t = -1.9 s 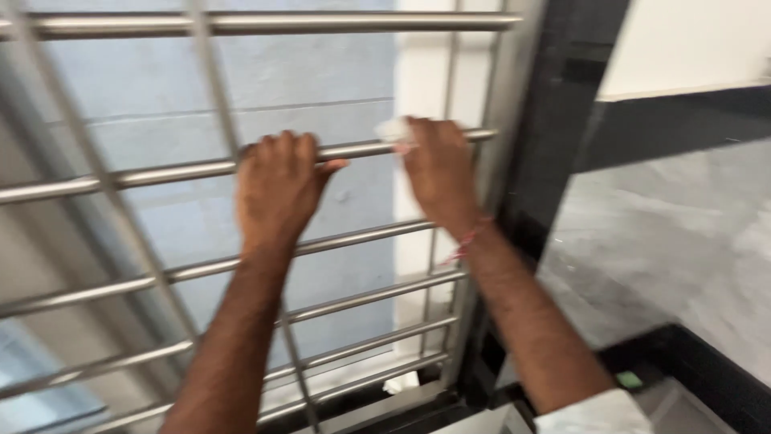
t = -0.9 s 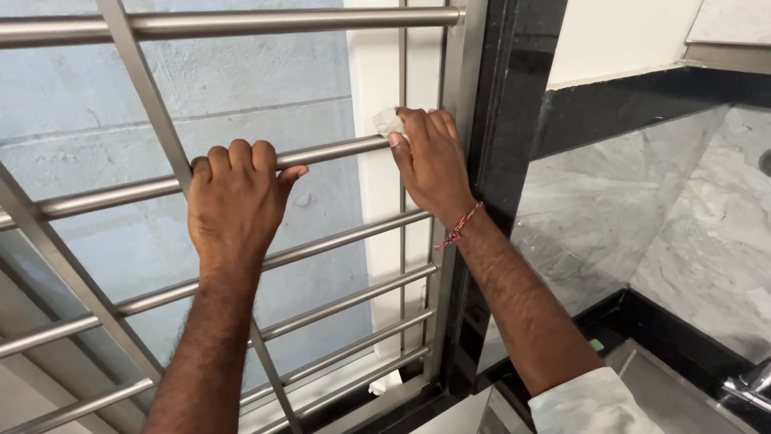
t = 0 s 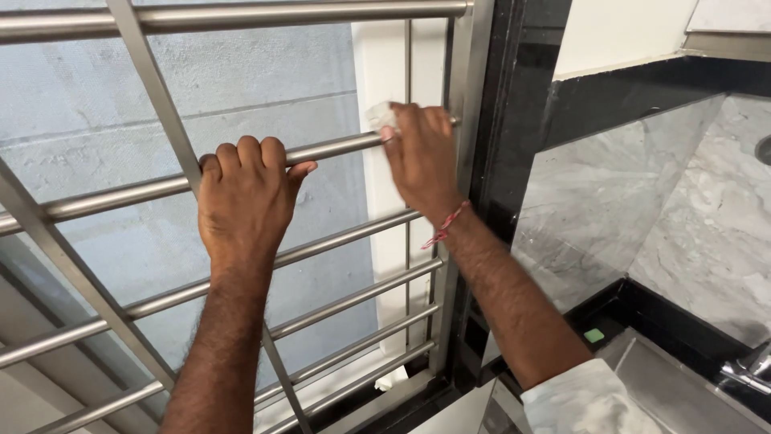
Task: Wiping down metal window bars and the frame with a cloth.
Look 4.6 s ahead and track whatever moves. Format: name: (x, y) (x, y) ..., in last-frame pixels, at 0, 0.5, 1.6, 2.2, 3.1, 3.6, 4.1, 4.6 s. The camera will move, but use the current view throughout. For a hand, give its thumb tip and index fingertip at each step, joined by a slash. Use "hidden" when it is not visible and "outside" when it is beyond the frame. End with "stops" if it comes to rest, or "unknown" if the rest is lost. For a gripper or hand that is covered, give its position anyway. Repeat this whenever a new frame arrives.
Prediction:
crumpled white cloth: (383, 117) (339, 131) (400, 118) (299, 141) (374, 124) (303, 143) (455, 94) (462, 104)
left hand: (310, 168)/(262, 174) (311, 170)/(264, 171) (315, 166)/(265, 171) (312, 170)/(266, 166) (284, 161)/(264, 172) (288, 161)/(266, 164) (380, 172)/(353, 124) (400, 161)/(344, 163)
right hand: (384, 127)/(390, 111) (341, 146)/(345, 118) (400, 133)/(405, 107) (305, 158)/(308, 130) (377, 138)/(384, 113) (314, 158)/(315, 127) (455, 118)/(453, 101) (475, 127)/(469, 111)

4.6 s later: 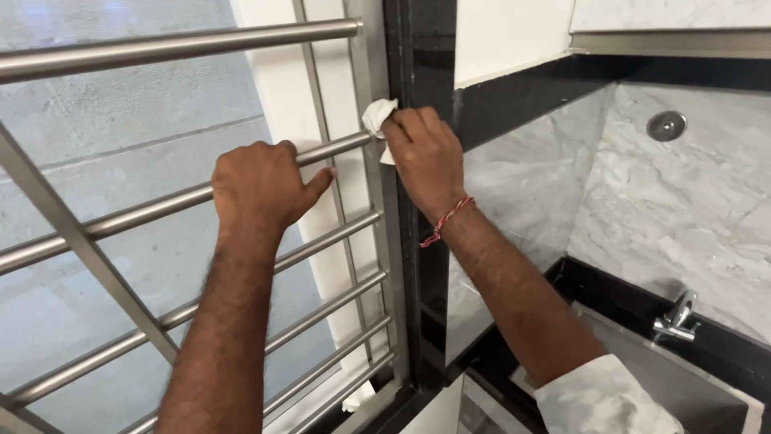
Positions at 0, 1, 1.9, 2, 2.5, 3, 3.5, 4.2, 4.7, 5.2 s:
crumpled white cloth: (379, 117) (380, 69) (377, 95) (377, 110) (376, 74) (376, 102) (381, 140) (385, 137) (386, 140) (383, 87)
left hand: (330, 174)/(274, 183) (331, 158)/(282, 183) (328, 157)/(280, 183) (328, 157)/(280, 183) (326, 167)/(276, 189) (326, 163)/(276, 188) (330, 160)/(281, 187) (336, 159)/(287, 185) (336, 157)/(288, 180) (337, 155)/(289, 177)
right hand: (395, 137)/(386, 123) (396, 86)/(390, 68) (393, 112)/(385, 97) (394, 125)/(385, 109) (395, 94)/(385, 72) (395, 119)/(385, 106) (401, 159)/(389, 140) (404, 149)/(395, 134) (402, 154)/(395, 137) (400, 100)/(393, 84)

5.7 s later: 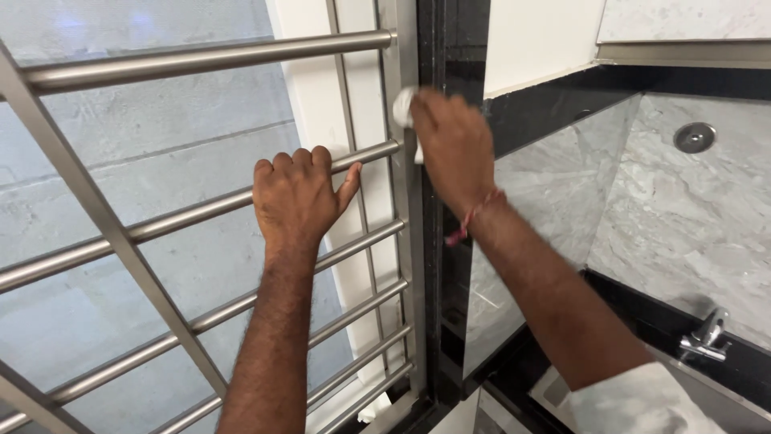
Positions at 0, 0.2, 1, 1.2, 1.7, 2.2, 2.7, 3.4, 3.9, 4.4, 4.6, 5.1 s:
crumpled white cloth: (406, 107) (409, 59) (403, 97) (404, 154) (387, 112) (381, 79) (373, 70) (374, 100) (360, 137) (253, 179) (240, 179) (284, 164)
left hand: (356, 164)/(307, 186) (356, 166)/(309, 188) (353, 166)/(307, 187) (351, 163)/(306, 186) (351, 169)/(302, 185) (337, 167)/(296, 180) (337, 167)/(294, 181) (336, 169)/(296, 184) (296, 179)/(259, 175) (226, 214)/(186, 201) (187, 219)/(169, 188) (194, 220)/(146, 216)
right hand: (426, 121)/(416, 102) (427, 78)/(420, 54) (421, 109)/(412, 95) (423, 167)/(414, 151) (404, 127)/(395, 106) (392, 94)/(382, 78) (386, 95)/(379, 75) (389, 129)/(378, 107) (366, 152)/(363, 141) (264, 192)/(259, 173) (251, 193)/(248, 173) (286, 175)/(293, 158)

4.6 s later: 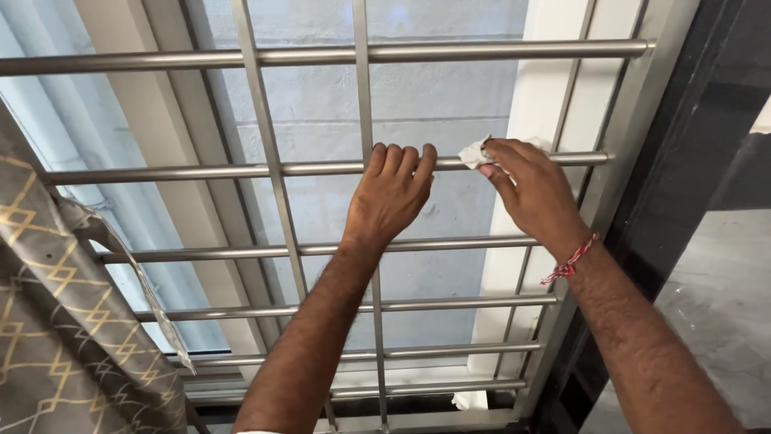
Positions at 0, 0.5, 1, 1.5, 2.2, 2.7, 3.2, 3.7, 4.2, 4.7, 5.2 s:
crumpled white cloth: (477, 153) (517, 149) (455, 156) (493, 150) (492, 151) (415, 155) (513, 144) (389, 162) (520, 155) (448, 159) (411, 161)
left hand: (425, 174)/(423, 147) (430, 177)/(401, 164) (424, 175)/(397, 167) (421, 169)/(396, 168) (400, 162)/(346, 120) (378, 156)/(351, 167) (369, 157)/(349, 166) (373, 164)/(347, 167) (368, 163)/(345, 161) (363, 162)/(344, 161) (360, 171)/(341, 157)
right hand: (483, 168)/(485, 150) (516, 160)/(527, 146) (454, 168)/(466, 150) (490, 162)/(502, 142) (494, 162)/(501, 146) (424, 167)/(422, 145) (512, 155)/(517, 136) (399, 178)/(396, 151) (526, 169)/(532, 147) (453, 172)/(454, 154) (417, 177)/(418, 152)

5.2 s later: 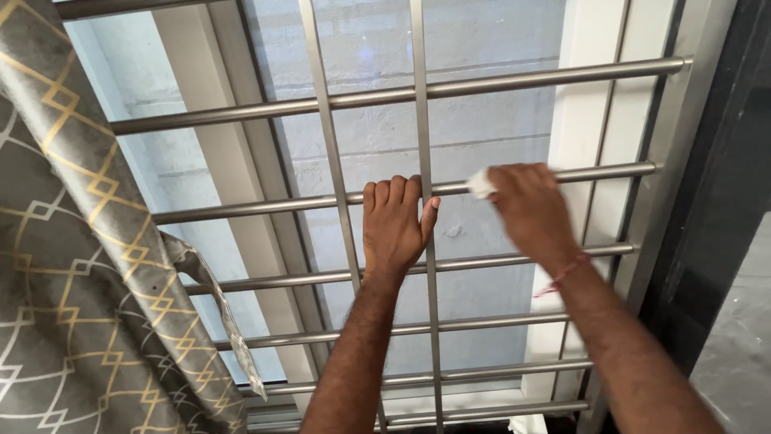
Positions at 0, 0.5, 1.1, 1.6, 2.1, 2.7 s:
crumpled white cloth: (481, 184) (557, 180) (329, 195) (310, 199) (309, 190) (225, 204)
left hand: (438, 197)/(417, 184) (442, 204)/(420, 177) (280, 200)/(271, 196) (275, 209)/(257, 202) (257, 208)/(244, 194) (216, 202)/(213, 205)
right hand: (487, 200)/(488, 175) (565, 189)/(571, 169) (337, 205)/(330, 184) (320, 212)/(316, 194) (320, 203)/(312, 191) (235, 216)/(226, 194)

